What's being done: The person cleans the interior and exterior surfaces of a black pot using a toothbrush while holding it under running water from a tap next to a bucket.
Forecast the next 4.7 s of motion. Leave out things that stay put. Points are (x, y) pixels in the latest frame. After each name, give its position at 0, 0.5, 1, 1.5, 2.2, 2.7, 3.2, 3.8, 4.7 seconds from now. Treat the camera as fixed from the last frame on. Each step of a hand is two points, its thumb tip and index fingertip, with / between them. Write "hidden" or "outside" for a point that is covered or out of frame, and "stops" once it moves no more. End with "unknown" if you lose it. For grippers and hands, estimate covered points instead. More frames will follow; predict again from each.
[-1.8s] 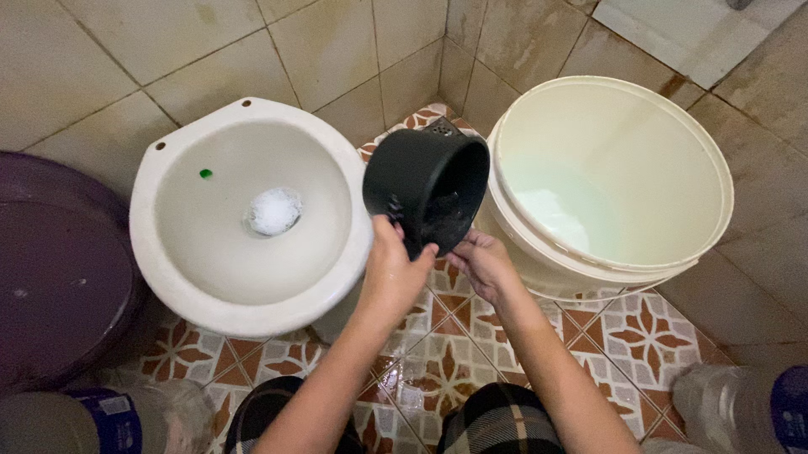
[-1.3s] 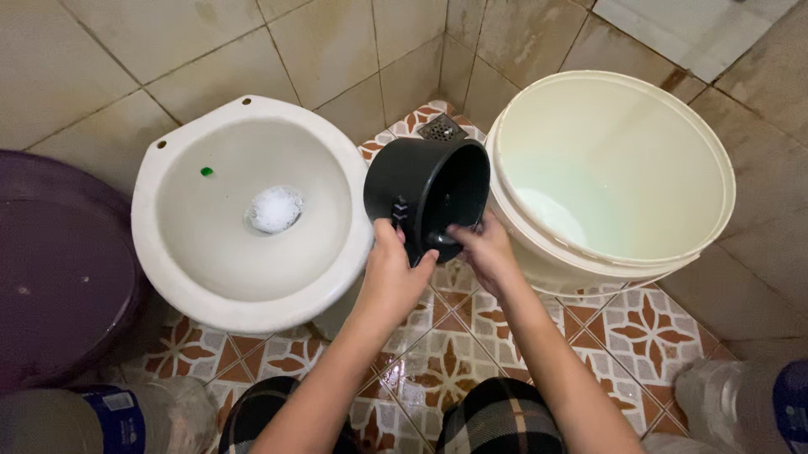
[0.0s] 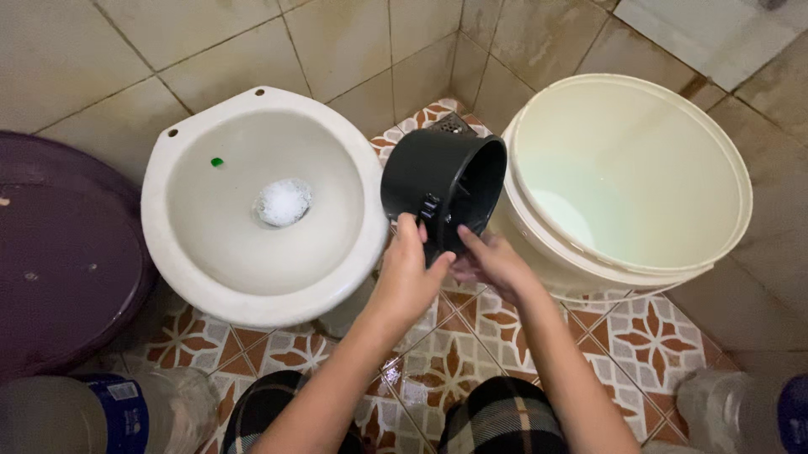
black plastic pot with handle: (443, 187) (442, 187) (440, 219) (432, 250) (443, 251) (452, 260) (453, 260) (462, 268) (465, 278)
purple and black toothbrush: (427, 217) (450, 221) (495, 189) (511, 246) (499, 251) (498, 272) (504, 288) (515, 275) (520, 297)
left hand: (450, 256)/(420, 229) (475, 257)/(448, 226) (460, 285)/(438, 246) (422, 317)/(433, 300) (416, 316)/(426, 308) (418, 320)/(425, 315) (413, 321)/(419, 312) (414, 318)/(420, 313) (404, 315)/(416, 317)
right hand: (462, 230)/(458, 247) (437, 232)/(451, 224) (520, 160)/(505, 167) (468, 240)/(463, 221) (470, 261)/(431, 248) (472, 280)/(432, 264) (473, 291)/(436, 274) (490, 300)/(452, 276) (488, 309)/(465, 284)

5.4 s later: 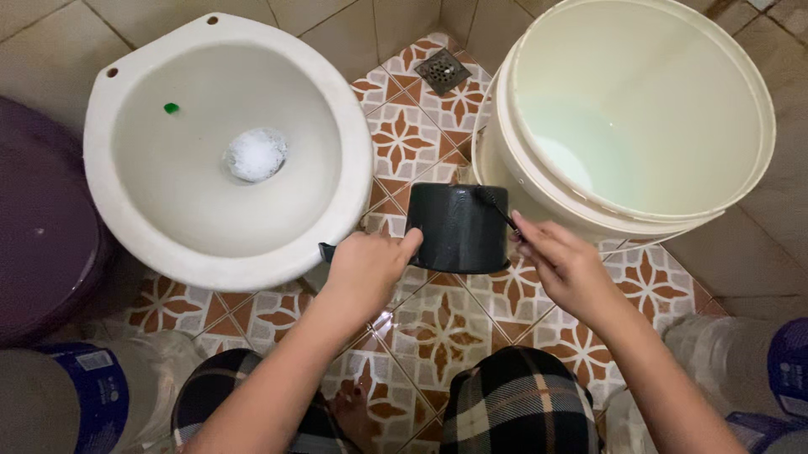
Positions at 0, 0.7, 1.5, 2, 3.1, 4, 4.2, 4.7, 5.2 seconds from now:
black plastic pot with handle: (457, 228) (467, 249) (470, 254) (469, 248) (427, 135) (454, 36) (472, 42) (552, 96) (573, 114)
purple and black toothbrush: (530, 240) (522, 286) (532, 252) (524, 251) (640, 245) (651, 285) (674, 303) (714, 397) (738, 414)
large cream plastic bucket: (627, 124) (627, 124) (627, 124) (627, 124) (627, 124) (657, 130) (667, 145) (724, 228) (755, 258)
left hand: (384, 267)/(409, 238) (395, 263)/(410, 251) (405, 272)/(469, 245) (393, 273)/(433, 230) (462, 196)/(444, 164) (496, 93)/(450, 66) (505, 116)/(460, 78) (572, 189)/(531, 140) (558, 168)/(553, 170)
right hand: (526, 255)/(512, 212) (521, 302)/(488, 283) (527, 258)/(518, 221) (524, 258)/(513, 232) (633, 220)/(623, 198) (631, 260)/(645, 263) (649, 278)/(670, 291) (678, 379)/(698, 385) (707, 403)/(704, 389)

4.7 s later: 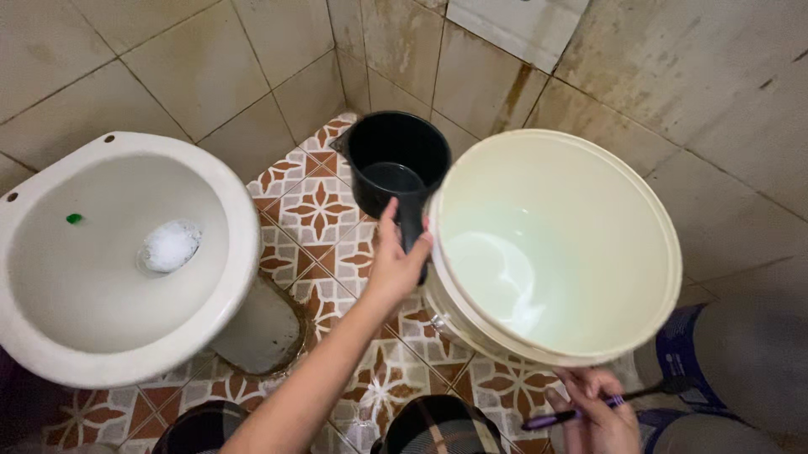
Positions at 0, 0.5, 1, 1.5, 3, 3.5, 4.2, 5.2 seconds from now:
black plastic pot with handle: (398, 164) (425, 174) (399, 105) (450, 98) (494, 122) (496, 128) (487, 127) (479, 113)
purple and black toothbrush: (606, 402) (633, 416) (588, 75) outside (552, 128) (550, 145) (526, 160) (525, 125)
large cream plastic bucket: (552, 250) (575, 272) stops
left hand: (429, 235)/(395, 199) (420, 219)/(425, 220) (436, 185)/(426, 176) (436, 196)/(427, 183) (449, 190)/(427, 179) (454, 196)/(441, 192) (461, 198)/(446, 196) (461, 198)/(454, 202)
right hand: (577, 391)/(591, 393) (606, 409)/(604, 397) (559, 75)/(558, 59) outside (551, 128)/(546, 100) (541, 137)/(541, 128) (516, 138)/(510, 119) (513, 119)/(501, 99)

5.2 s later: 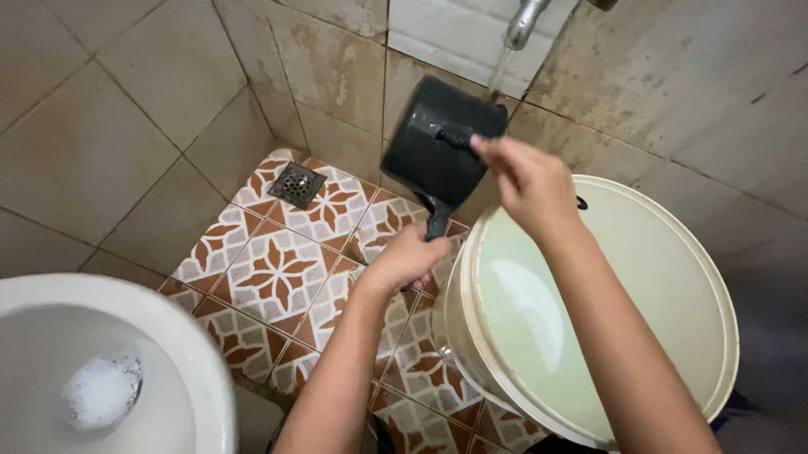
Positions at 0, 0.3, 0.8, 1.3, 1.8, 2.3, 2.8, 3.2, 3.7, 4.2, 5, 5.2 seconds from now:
black plastic pot with handle: (443, 144) (433, 138) (422, 146) (434, 157) (452, 144) (461, 142) (482, 149) (474, 156) (497, 167) (479, 166) (486, 131) (442, 105)
purple and black toothbrush: (511, 168) (515, 170) (510, 191) (591, 108) (623, 28) (626, 32) (638, 46) (546, 165) (588, 134) (541, 186) (538, 181) (513, 196)
metal tap lever: (602, 3) (602, 3) (602, 3) (602, 3) outside outside outside outside stops
left hand: (445, 243)/(438, 246) (438, 240)/(432, 241) (434, 242)/(428, 249) (436, 248)/(427, 251) (452, 241)/(438, 245) (458, 241)/(441, 244) (461, 245)/(438, 237) (441, 244)/(435, 229) (430, 229)/(436, 229) (416, 226)/(419, 231) (408, 220)/(413, 215) (444, 220)/(415, 216)
right hand: (495, 160)/(478, 142) (485, 180)/(456, 171) (509, 192)/(474, 172) (565, 92)/(578, 83) outside/(589, 15) outside/(590, 7) (596, 5)/(599, 7) (530, 169)/(501, 137) (566, 147)/(512, 129) (527, 193)/(469, 183) (494, 191)/(453, 174) (489, 206)/(447, 180)

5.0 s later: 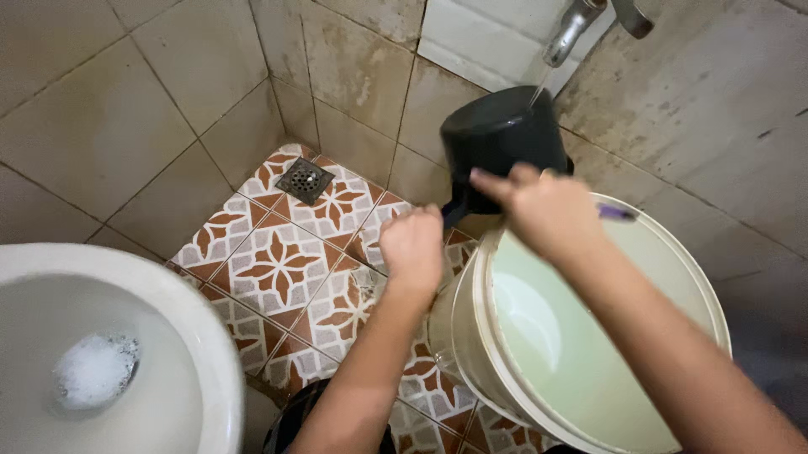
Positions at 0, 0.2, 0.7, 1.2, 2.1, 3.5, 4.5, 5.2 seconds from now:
black plastic pot with handle: (505, 146) (467, 117) (456, 109) (442, 83) (435, 92) (482, 96) (468, 110) (481, 128)
purple and black toothbrush: (555, 197) (531, 208) (513, 223) (516, 204) (508, 231) (575, 184) (519, 204) (608, 122)
left hand: (423, 224)/(427, 220) (458, 228)/(430, 221) (463, 223)/(447, 195) (445, 215)/(449, 165) (419, 173)/(450, 166) (475, 201)/(457, 217) (453, 208)/(433, 210) (448, 204)/(430, 229)
right hand: (513, 203)/(474, 184) (507, 216)/(469, 189) (504, 223)/(458, 191) (501, 211)/(462, 185) (506, 230)/(458, 217) (544, 182)/(522, 152) (503, 211)/(472, 172) (566, 129)/(532, 108)

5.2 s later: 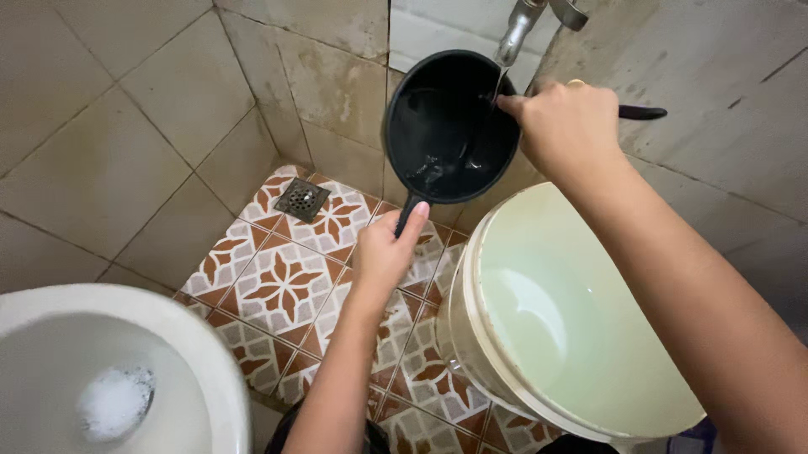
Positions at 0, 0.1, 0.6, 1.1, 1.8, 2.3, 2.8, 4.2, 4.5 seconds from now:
black plastic pot with handle: (451, 127) (438, 133) (420, 167) (409, 153) (430, 177) (437, 198) (415, 165) (406, 170) (405, 167)
purple and black toothbrush: (574, 107) (562, 118) (508, 188) (497, 180) (531, 152) (494, 165) (493, 173) (535, 168) (499, 215)
left hand: (426, 205)/(414, 231) (414, 212)/(405, 231) (407, 229)/(386, 259) (403, 224)/(385, 252) (394, 231)/(377, 272) (376, 242)/(372, 272) (263, 207)/(286, 181) (394, 185)/(369, 147) (396, 188)/(370, 147)
right hand: (534, 119)/(499, 102) (530, 128)/(497, 117) (492, 189)/(470, 184) (496, 194)/(472, 182) (490, 149)/(478, 131) (466, 174)/(479, 155) (475, 172)/(481, 181) (526, 187)/(482, 176) (514, 220)/(464, 212)

